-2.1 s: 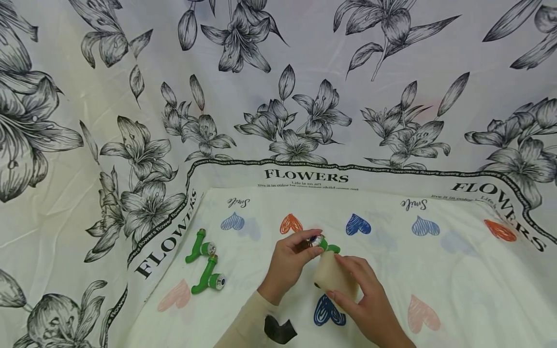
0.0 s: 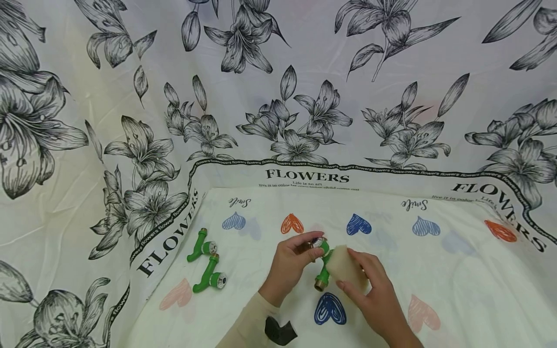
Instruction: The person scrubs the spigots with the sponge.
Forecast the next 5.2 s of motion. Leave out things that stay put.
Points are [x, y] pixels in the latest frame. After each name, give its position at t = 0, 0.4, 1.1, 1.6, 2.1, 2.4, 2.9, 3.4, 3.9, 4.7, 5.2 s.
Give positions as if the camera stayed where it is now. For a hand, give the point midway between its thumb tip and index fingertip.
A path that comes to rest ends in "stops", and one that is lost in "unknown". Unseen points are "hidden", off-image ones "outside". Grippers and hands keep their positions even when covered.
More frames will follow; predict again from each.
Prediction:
green spigot: [325, 263] [326, 264] [321, 249] [321, 248] [320, 253] [325, 259] [329, 261] [320, 253] [319, 253] [324, 260] [326, 265]
beige sponge: [346, 269] [350, 266] [331, 275] [336, 273] [339, 271] [347, 266] [351, 262] [337, 274] [336, 273] [345, 267] [351, 263]
left hand: [319, 243] [319, 244] [308, 238] [308, 243] [310, 249] [313, 253] [313, 254] [308, 250] [308, 250] [311, 255] [313, 260]
right hand: [337, 266] [341, 262] [324, 275] [331, 272] [333, 270] [341, 264] [345, 260] [331, 271] [330, 272] [339, 265] [346, 261]

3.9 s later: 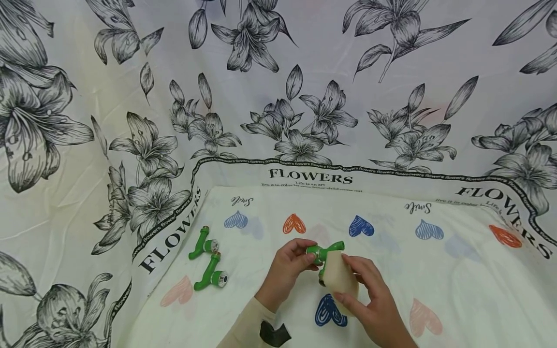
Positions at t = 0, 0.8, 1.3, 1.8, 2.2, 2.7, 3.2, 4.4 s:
green spigot: [322, 254] [327, 261] [329, 266] [320, 258] [320, 260] [326, 265] [328, 265] [323, 265]
beige sponge: [339, 275] [348, 269] [354, 265] [336, 279] [338, 278] [348, 270] [349, 267] [340, 272]
left hand: [311, 251] [314, 256] [315, 261] [311, 256] [312, 257] [315, 260] [315, 259] [323, 269]
right hand: [333, 274] [342, 266] [349, 263] [330, 275] [332, 275] [341, 267] [343, 264] [334, 269]

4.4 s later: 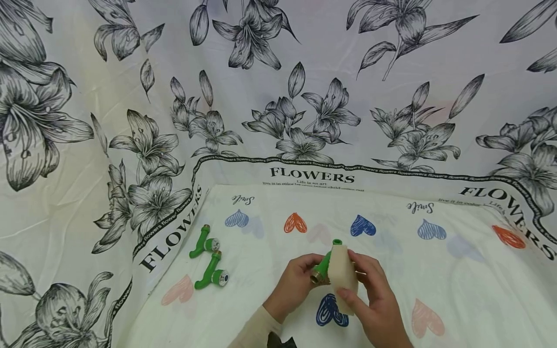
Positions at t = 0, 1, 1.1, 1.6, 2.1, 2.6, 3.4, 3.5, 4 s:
beige sponge: [342, 273] [355, 264] [353, 266] [338, 276] [339, 276] [349, 269] [346, 273] [345, 274] [339, 276]
right hand: [337, 269] [350, 259] [348, 261] [332, 271] [332, 272] [342, 263] [338, 267] [336, 269] [332, 272]

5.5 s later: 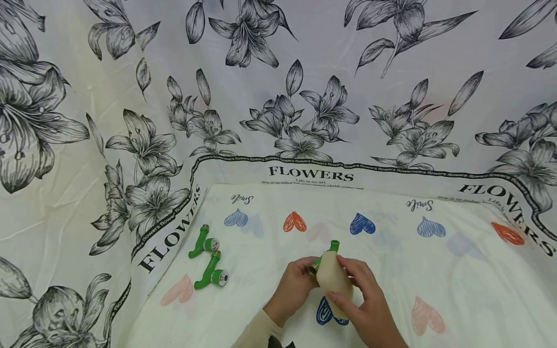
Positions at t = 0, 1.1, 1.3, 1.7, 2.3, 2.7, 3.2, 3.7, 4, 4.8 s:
green spigot: [319, 262] [325, 257] [327, 258] [326, 253] [320, 250] [326, 255] [325, 252] [318, 249] [321, 251] [324, 252]
beige sponge: [333, 277] [344, 276] [348, 275] [343, 276] [335, 279] [343, 277] [341, 277] [333, 279] [338, 277] [339, 277]
left hand: [323, 272] [323, 266] [326, 268] [325, 264] [322, 260] [322, 267] stops
right hand: [328, 274] [337, 265] [340, 263] [336, 265] [329, 270] [336, 266] [334, 268] [326, 273] [331, 269] [332, 269]

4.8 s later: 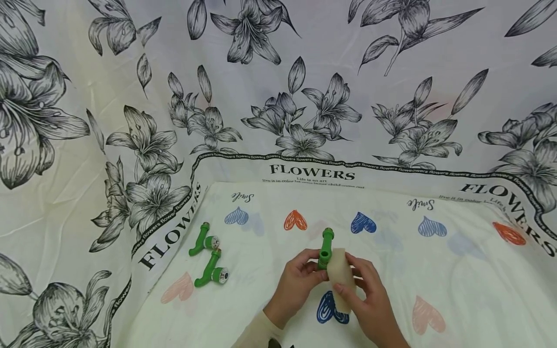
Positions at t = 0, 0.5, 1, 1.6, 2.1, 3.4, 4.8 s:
green spigot: [326, 251] [321, 251] [325, 257] [324, 255] [321, 251] [318, 261] [315, 267]

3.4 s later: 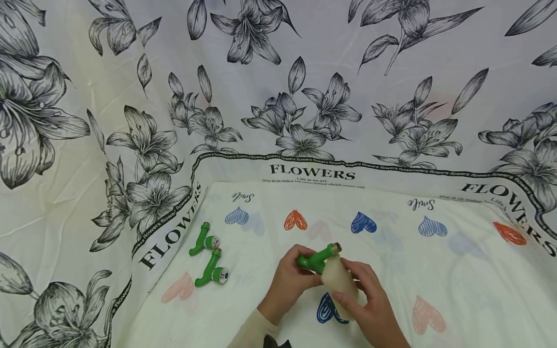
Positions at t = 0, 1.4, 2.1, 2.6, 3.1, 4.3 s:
beige sponge: [339, 281] [350, 272] [340, 278] [348, 272] [344, 276] hidden
right hand: [332, 274] [343, 264] [334, 270] [342, 263] [336, 268] unknown

